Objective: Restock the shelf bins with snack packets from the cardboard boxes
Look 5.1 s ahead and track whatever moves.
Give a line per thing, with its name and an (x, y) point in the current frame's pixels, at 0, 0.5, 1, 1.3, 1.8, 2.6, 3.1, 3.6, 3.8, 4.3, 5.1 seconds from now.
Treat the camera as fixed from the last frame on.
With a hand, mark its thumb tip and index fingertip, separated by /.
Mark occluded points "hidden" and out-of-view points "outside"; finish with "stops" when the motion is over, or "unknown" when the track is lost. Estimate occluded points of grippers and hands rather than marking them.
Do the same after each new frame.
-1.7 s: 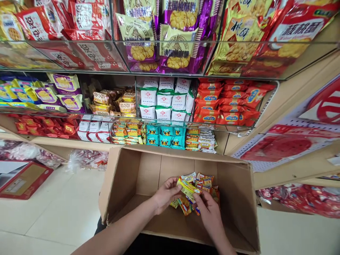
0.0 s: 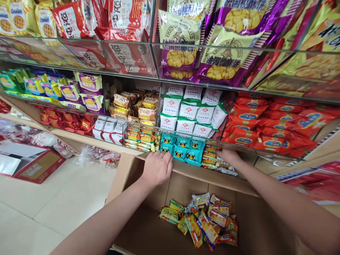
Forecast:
yellow-green snack packet: (176, 207) (176, 207) (176, 207) (181, 212) (197, 220) (262, 198) (215, 153) (213, 153) (209, 151) (209, 151) (212, 150)
left hand: (171, 159)/(169, 160) (171, 159)/(170, 160) (174, 173)/(179, 167) (177, 234)/(179, 218) (201, 229)/(199, 220) (201, 190)/(199, 189) (178, 156)/(175, 160) stops
right hand: (215, 149)/(216, 145) (215, 151)/(217, 146) (250, 209)/(244, 198) outside/(238, 248) (220, 234)/(214, 222) (269, 215)/(271, 205) (220, 157)/(220, 154) (212, 154)/(214, 148) (210, 153)/(212, 148) (209, 152)/(211, 147) (215, 157)/(214, 147)

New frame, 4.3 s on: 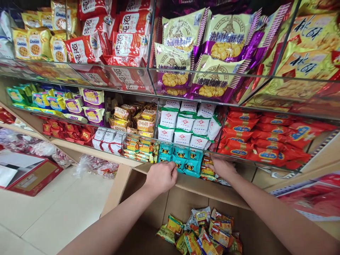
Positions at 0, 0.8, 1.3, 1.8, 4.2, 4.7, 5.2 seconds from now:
left hand: (176, 167)/(173, 172) (177, 169)/(174, 171) (186, 205)/(193, 203) (175, 226)/(178, 218) (211, 166)/(212, 167) (196, 247)/(204, 230) unknown
right hand: (208, 163)/(211, 158) (214, 167)/(213, 157) outside outside unknown

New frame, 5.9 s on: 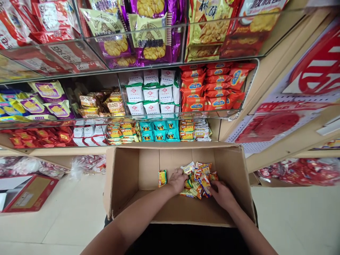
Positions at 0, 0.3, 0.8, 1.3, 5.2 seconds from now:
yellow-green snack packet: hidden hidden (168, 177) (189, 192) hidden
left hand: (186, 183)/(188, 180) (180, 179)/(182, 180) (164, 167)/(163, 169) (194, 173)/(192, 175) (170, 203)/(172, 197)
right hand: (209, 186)/(210, 184) (209, 191)/(207, 187) (206, 194)/(202, 185) (202, 180)/(195, 179) (207, 195)/(204, 179)

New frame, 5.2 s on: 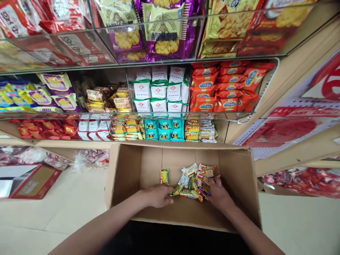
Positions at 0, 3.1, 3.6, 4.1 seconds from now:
yellow-green snack packet: (165, 177) (165, 177) (160, 183) (167, 176)
left hand: (172, 203)/(174, 197) (156, 142)/(157, 145) (155, 143)/(157, 144) (155, 144)/(161, 139)

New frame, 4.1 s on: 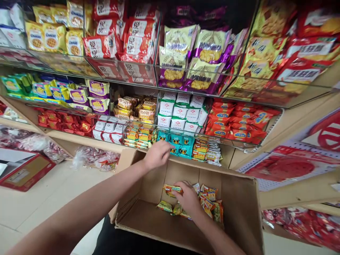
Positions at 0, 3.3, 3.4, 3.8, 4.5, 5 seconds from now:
left hand: (171, 157)/(176, 153) (179, 154)/(175, 157) stops

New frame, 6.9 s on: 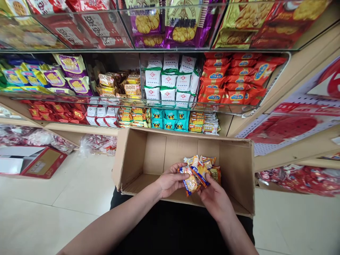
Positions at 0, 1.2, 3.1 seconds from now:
orange-blue snack packet: (200, 174) (223, 125) hidden
orange-white snack packet with blue edge: (190, 182) (170, 138) (169, 134)
left hand: (190, 177)/(187, 167) (176, 122)/(173, 126) (172, 118)/(171, 123)
right hand: (206, 174)/(204, 172) (224, 131)/(226, 125) unknown

